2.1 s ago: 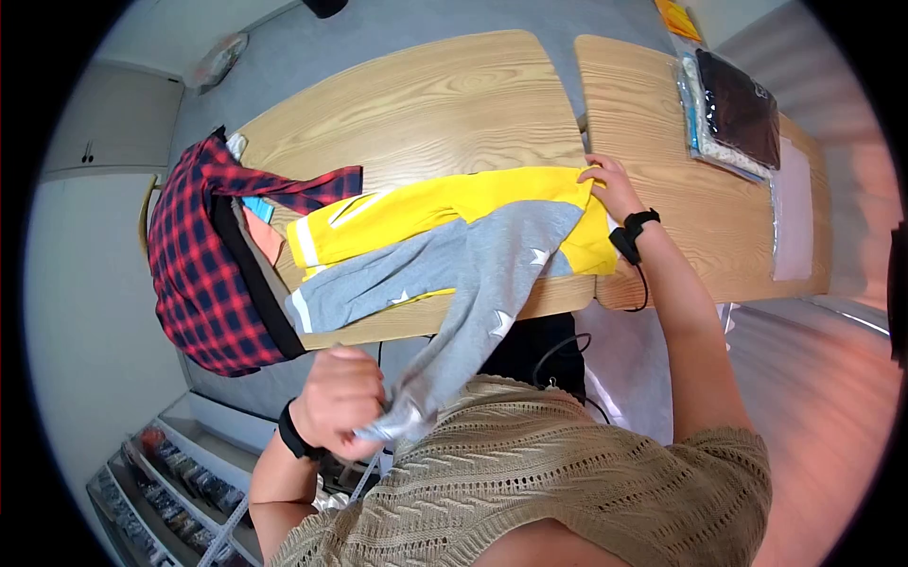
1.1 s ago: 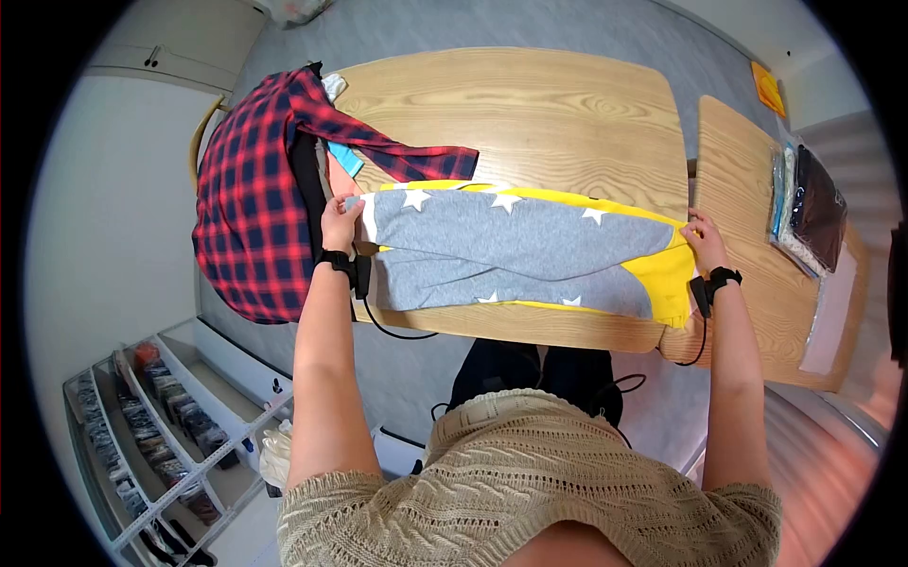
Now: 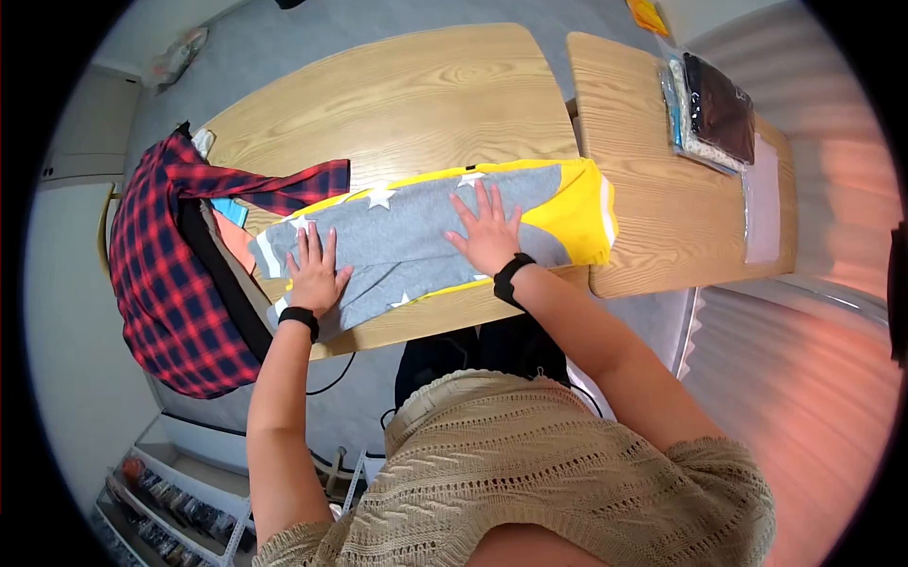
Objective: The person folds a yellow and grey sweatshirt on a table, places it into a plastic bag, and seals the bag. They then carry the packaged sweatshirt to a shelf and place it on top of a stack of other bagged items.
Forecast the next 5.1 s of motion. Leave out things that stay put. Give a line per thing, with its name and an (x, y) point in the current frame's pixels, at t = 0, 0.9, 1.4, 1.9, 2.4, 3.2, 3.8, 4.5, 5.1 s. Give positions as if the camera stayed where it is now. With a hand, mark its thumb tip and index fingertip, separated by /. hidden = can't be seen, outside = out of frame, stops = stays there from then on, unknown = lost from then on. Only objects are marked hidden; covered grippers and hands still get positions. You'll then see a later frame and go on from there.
yellow and grey sweatshirt: (433, 238) (445, 240) (446, 239) (447, 239) (448, 239) (449, 241) (450, 239) (459, 232) (467, 230)
left hand: (348, 266)/(331, 227) (302, 294)/(285, 283) (311, 290)/(314, 297) (340, 336)/(342, 341) (319, 304)/(327, 302) (308, 283)/(318, 282) (314, 281)/(329, 283) (309, 278)/(322, 275) (328, 273)/(331, 269)
right hand: (450, 232)/(455, 193) (400, 275)/(372, 250) stops

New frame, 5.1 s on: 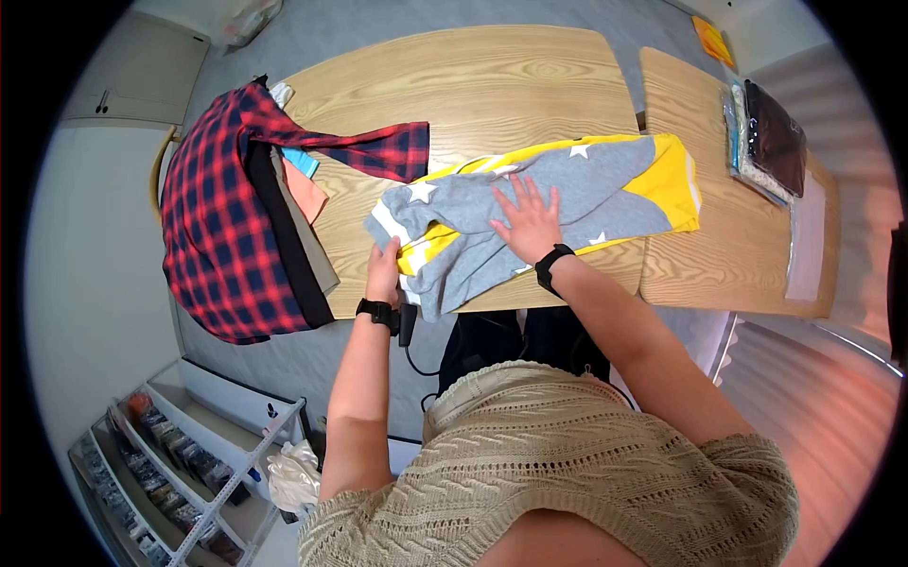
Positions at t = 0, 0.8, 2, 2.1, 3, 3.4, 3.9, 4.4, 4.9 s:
yellow and grey sweatshirt: (536, 213) (608, 178) (605, 188) (604, 186) (608, 186) (616, 184) (611, 187) (608, 190) (536, 207)
left hand: (395, 232)/(396, 231) (591, 183)/(573, 174) (570, 254)/(591, 221) (568, 255)/(590, 223) (567, 258)/(589, 228) (573, 243)/(586, 215) (569, 212)/(583, 183) (525, 196)/(523, 191) (500, 200)/(491, 193)
right hand: (494, 218)/(498, 185) (627, 184)/(604, 182) (612, 190)/(620, 177) (613, 190)/(618, 178) (616, 188)/(619, 204) (593, 229)/(591, 219) (605, 210)/(610, 183) (581, 209)/(585, 181) (517, 224)/(501, 201)

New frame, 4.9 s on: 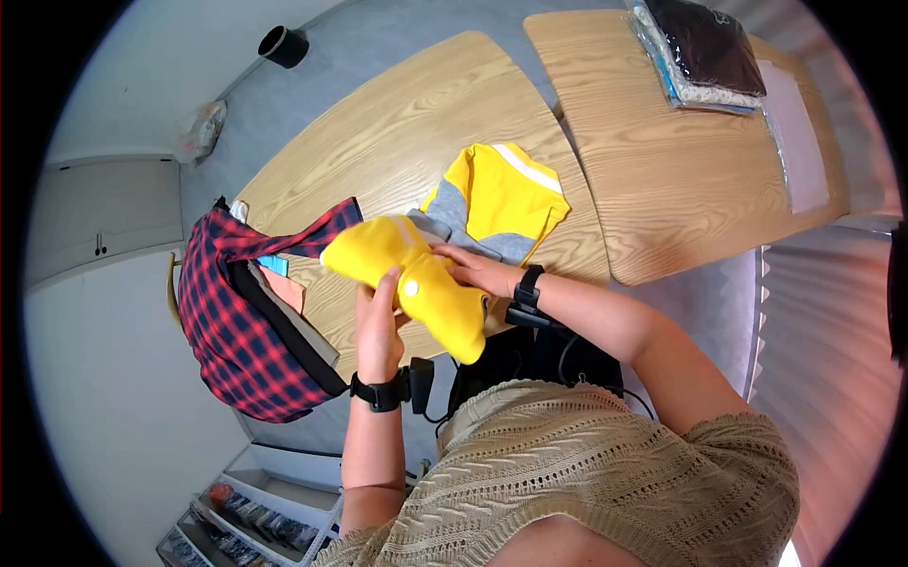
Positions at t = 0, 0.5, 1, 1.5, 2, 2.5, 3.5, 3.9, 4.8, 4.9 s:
yellow and grey sweatshirt: (447, 248) (489, 212) (488, 207) (494, 203) (484, 201) (480, 201) (490, 202) (466, 229) (459, 228) (457, 227)
left hand: (392, 268)/(394, 258) (512, 213)/(496, 172) (512, 189)/(496, 157) (497, 251)/(499, 211) (494, 231)/(497, 187) (492, 221)/(487, 178) (460, 287)/(448, 235) (451, 288)/(462, 279) (473, 288)/(466, 264) (465, 280)/(463, 261)
right hand: (441, 268)/(426, 250) (505, 199)/(486, 199) (514, 247)/(504, 250) (532, 243)/(525, 248) (519, 232)/(515, 208) (510, 232)/(496, 199) (531, 232)/(525, 192) (562, 208)/(546, 187) (530, 278)/(514, 265) (525, 283)/(506, 267)

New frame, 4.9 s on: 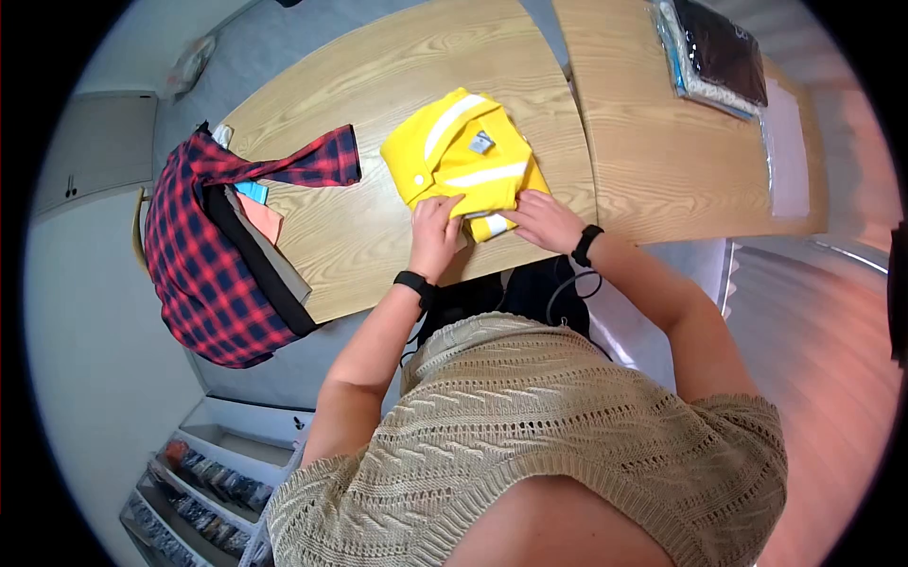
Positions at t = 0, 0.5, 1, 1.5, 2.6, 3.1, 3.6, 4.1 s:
left hand: (462, 215)/(462, 195) (456, 205)/(459, 189) (482, 236)/(495, 214) (482, 233)/(493, 213) (467, 193)/(461, 146) (465, 193)/(456, 144) (466, 205)/(451, 174) (498, 244)/(471, 221)
right hand: (520, 226)/(504, 207) (483, 233)/(472, 216) (483, 234)/(474, 224) (524, 181)/(534, 175) (488, 167)/(475, 127) (642, 184)/(639, 162) (782, 208)/(782, 206) (777, 181)/(776, 179)

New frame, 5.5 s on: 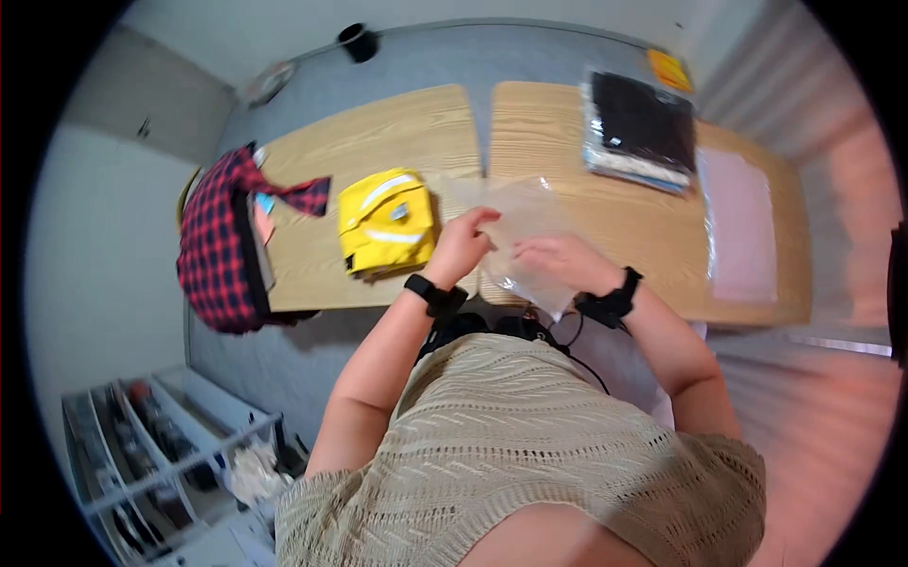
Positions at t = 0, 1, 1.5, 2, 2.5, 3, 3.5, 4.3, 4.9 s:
yellow and grey sweatshirt: (386, 223) (392, 228) (448, 206) (550, 212) (486, 229) (456, 254) (440, 258) (442, 227) (426, 219)
clear plastic bag: (518, 238) (332, 239) (357, 205) (364, 173) (366, 173) (360, 166) (358, 162) (351, 166) (345, 170)
left hand: (482, 235)/(496, 213) (308, 272)/(306, 251) (327, 228)/(327, 206) (365, 218)/(364, 213) (382, 254)/(385, 244) (374, 243)/(381, 220) (376, 240)/(375, 211) stops
right hand: (526, 256)/(517, 251) (406, 205)/(409, 209) (472, 206)/(472, 195) (585, 240)/(589, 222) (526, 246)/(522, 226) (493, 256)/(487, 242) (470, 245)/(464, 237) (464, 233)/(468, 223) (397, 257)/(385, 223)

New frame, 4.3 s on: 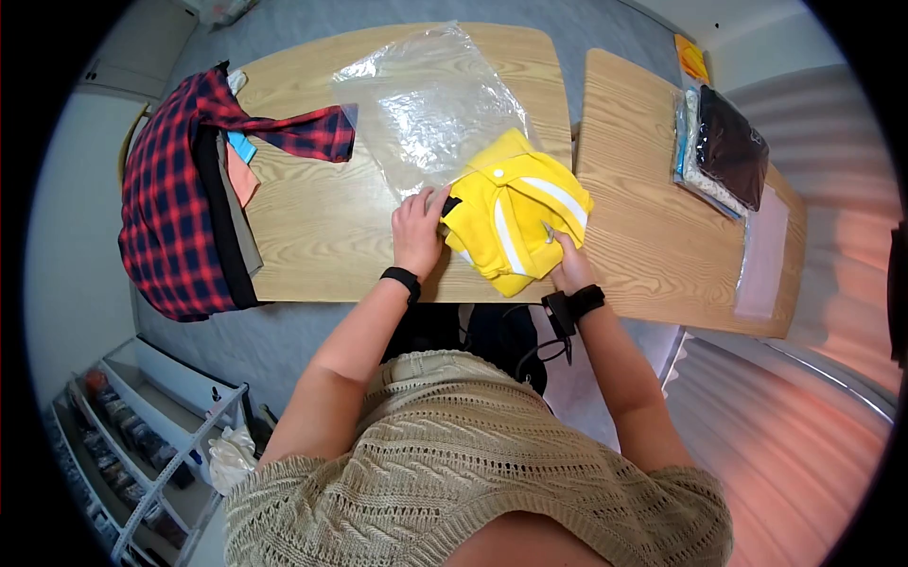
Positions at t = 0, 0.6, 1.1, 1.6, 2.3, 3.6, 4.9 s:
yellow and grey sweatshirt: (516, 210) (511, 206) (515, 199) (513, 197) (474, 185) (416, 189) (425, 183)
clear plastic bag: (436, 116) (426, 117) (418, 120) (414, 121) (390, 121) (398, 114) (403, 117)
left hand: (432, 222)/(449, 183) (427, 222)/(443, 186) (432, 218)/(445, 186) (438, 206)/(443, 176) (426, 231)/(433, 204) (436, 187)/(445, 156) (367, 206)/(375, 221)
right hand: (556, 229)/(552, 213) (470, 250)/(465, 206) (481, 237)/(463, 206) (476, 222)/(456, 184) (438, 238)/(420, 197) (474, 215)/(485, 177) (433, 220)/(415, 197)

